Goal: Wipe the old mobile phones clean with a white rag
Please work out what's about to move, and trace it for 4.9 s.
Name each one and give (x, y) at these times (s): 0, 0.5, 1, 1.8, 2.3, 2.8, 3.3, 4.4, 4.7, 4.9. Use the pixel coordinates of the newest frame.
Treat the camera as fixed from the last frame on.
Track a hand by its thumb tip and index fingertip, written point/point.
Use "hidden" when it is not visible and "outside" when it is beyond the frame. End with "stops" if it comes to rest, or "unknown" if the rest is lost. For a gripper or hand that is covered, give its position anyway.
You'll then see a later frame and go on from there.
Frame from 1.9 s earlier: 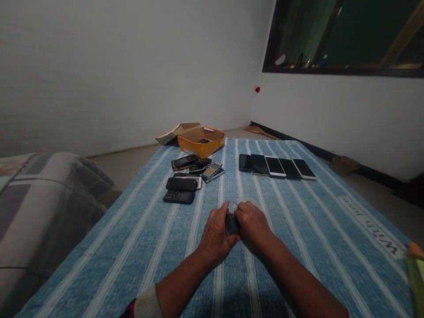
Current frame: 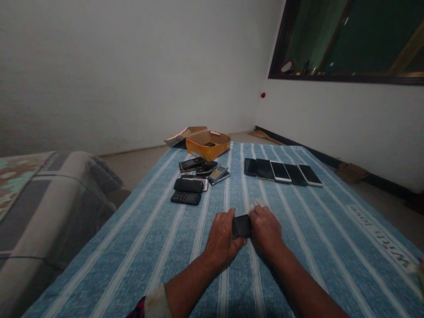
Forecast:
white rag: (255, 206) (253, 207) (252, 207) (248, 211) (260, 209) (266, 215) (261, 223) (257, 217) (253, 213) (254, 211)
left hand: (239, 238)/(238, 210) (239, 237)/(238, 211) (240, 236)/(239, 212) (238, 235)/(238, 214) (239, 236)/(237, 213) (237, 237)/(236, 214) (241, 234)/(239, 227) (242, 249)/(246, 225) (246, 253)/(241, 209) (247, 259)/(242, 209)
right hand: (254, 218)/(251, 222) (249, 222)/(247, 225) (247, 221)/(245, 225) (237, 230)/(232, 228) (251, 223)/(248, 225) (257, 226)/(254, 226) (248, 231)/(243, 233) (248, 227)/(243, 232) (248, 226)/(239, 226) (243, 223)/(234, 221)

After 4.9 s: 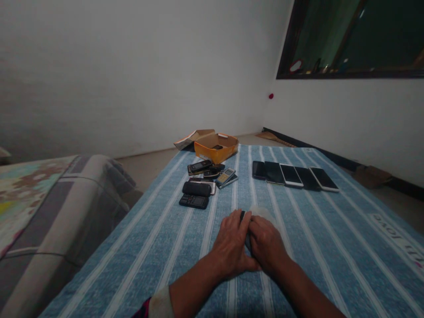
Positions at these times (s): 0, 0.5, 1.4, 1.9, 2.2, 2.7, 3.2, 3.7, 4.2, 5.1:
white rag: (263, 216) (270, 226) (269, 227) (273, 231) (270, 227) (274, 237) (264, 219) (246, 204) (267, 223) (275, 229)
left hand: (256, 267)/(251, 214) (256, 254)/(249, 213) (255, 254)/(246, 214) (255, 254)/(246, 213) (249, 246)/(246, 212) (248, 240)/(244, 213) (252, 246)/(245, 211) (252, 251)/(240, 202) (253, 251)/(247, 209) (243, 246)/(248, 220)
right hand: (252, 229)/(242, 226) (262, 245)/(255, 246) (260, 247)/(253, 247) (265, 251)/(255, 250) (260, 242)/(253, 245) (262, 257)/(252, 250) (254, 233)/(248, 235) (241, 215)/(235, 219) (259, 242)/(251, 242) (266, 243)/(255, 235)

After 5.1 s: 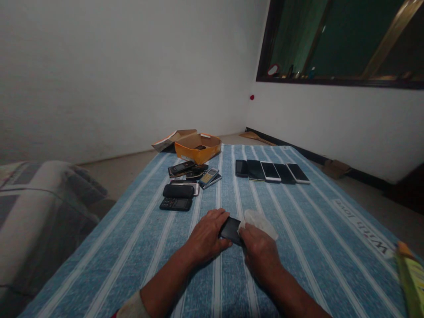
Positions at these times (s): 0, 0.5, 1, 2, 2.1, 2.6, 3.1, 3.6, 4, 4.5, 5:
dark mobile phone: (231, 230) (229, 229) (225, 228) (226, 228) (225, 227) stops
white rag: (257, 223) (258, 230) (246, 221) (251, 227) (250, 227) (242, 227) (247, 228) (252, 220) (251, 220) (249, 220) (246, 219)
left hand: (228, 245)/(232, 218) (229, 242)/(226, 227) (226, 235)/(227, 226) (226, 238)/(226, 227) (227, 237)/(226, 226) (223, 233)/(226, 226) (227, 234)/(226, 227) (226, 235)/(224, 224) (227, 234)/(224, 224) stops
right hand: (250, 238)/(239, 232) (245, 247)/(238, 238) (234, 239)/(228, 234) (246, 252)/(231, 243) (243, 251)/(229, 243) (234, 246)/(222, 247) (237, 251)/(226, 245) (242, 240)/(232, 237) (241, 238)/(231, 236) (242, 240)/(230, 236) (235, 240)/(226, 242)

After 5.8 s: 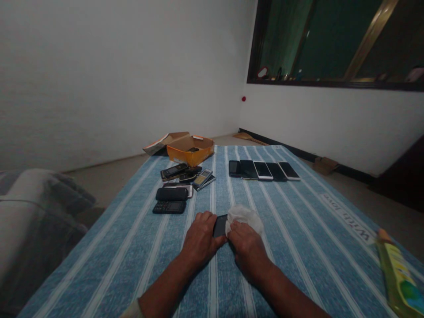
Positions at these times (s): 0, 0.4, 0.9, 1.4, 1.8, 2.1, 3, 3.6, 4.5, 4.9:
white rag: (244, 219) (250, 218) (250, 218) (250, 219) (245, 222) (240, 225) (239, 224) (242, 223) (234, 217) (234, 215)
left hand: (221, 234)/(219, 226) (222, 236)/(220, 227) (223, 236)/(220, 226) (223, 236)/(219, 227) (224, 236)/(219, 229) (221, 236)/(219, 229) (214, 244)/(219, 221) (216, 242)/(219, 219) (217, 242)/(219, 216) (219, 241)/(220, 219)
right hand: (236, 238)/(225, 237) (243, 237)/(230, 232) (241, 234)/(231, 229) (241, 235)/(230, 230) (238, 238)/(227, 234) (230, 240)/(223, 245) (231, 237)/(222, 234) (233, 235)/(223, 227) (221, 228)/(215, 225) (221, 227)/(213, 219)

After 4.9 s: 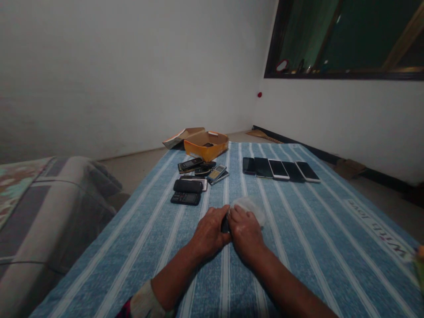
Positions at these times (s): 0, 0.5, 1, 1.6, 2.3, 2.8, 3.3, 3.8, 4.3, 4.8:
dark mobile phone: (226, 222) (230, 222) (229, 224) (230, 222) (231, 216) (235, 213) (232, 213) (231, 212) (229, 213) (228, 217)
white rag: (247, 210) (254, 210) (250, 211) (243, 208) (241, 204) (243, 203) (241, 201) (241, 200) (237, 202) (233, 200)
left hand: (231, 234)/(233, 213) (229, 237)/(231, 211) (229, 235)/(231, 220) (234, 231)/(231, 226) (236, 221)/(231, 221) (233, 213)/(230, 216) (234, 218)/(231, 216) (230, 215)/(232, 211) (227, 218)/(230, 214) (226, 216)/(230, 214)
right hand: (233, 221)/(226, 212) (240, 219)/(233, 211) (244, 226)/(229, 215) (243, 231)/(227, 225) (240, 222)/(231, 219) (238, 217)/(228, 212) (237, 215)/(229, 212) (238, 212)/(229, 208) (235, 215)/(227, 209) (232, 215)/(225, 208)

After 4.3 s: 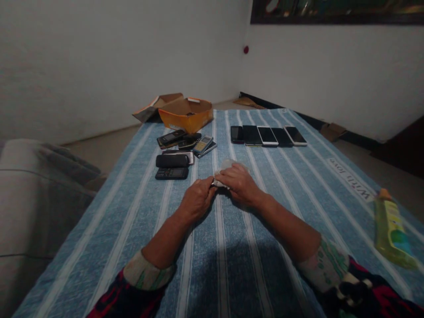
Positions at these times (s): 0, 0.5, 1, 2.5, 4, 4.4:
dark mobile phone: (217, 184) (215, 187) (216, 188) (220, 178) (225, 173) (226, 173)
white rag: (224, 172) (220, 171) (219, 170) (232, 170) (230, 167) (238, 165)
left hand: (215, 188)/(218, 185) (214, 186)/(217, 184) (212, 186)/(216, 183) (210, 185)/(213, 181) (221, 174)/(228, 169) (223, 176)/(224, 165)
right hand: (222, 185)/(214, 180) (220, 185)/(212, 179) (219, 184)/(210, 179) (236, 173)/(224, 167) (228, 170)/(222, 161) (236, 168)/(230, 160)

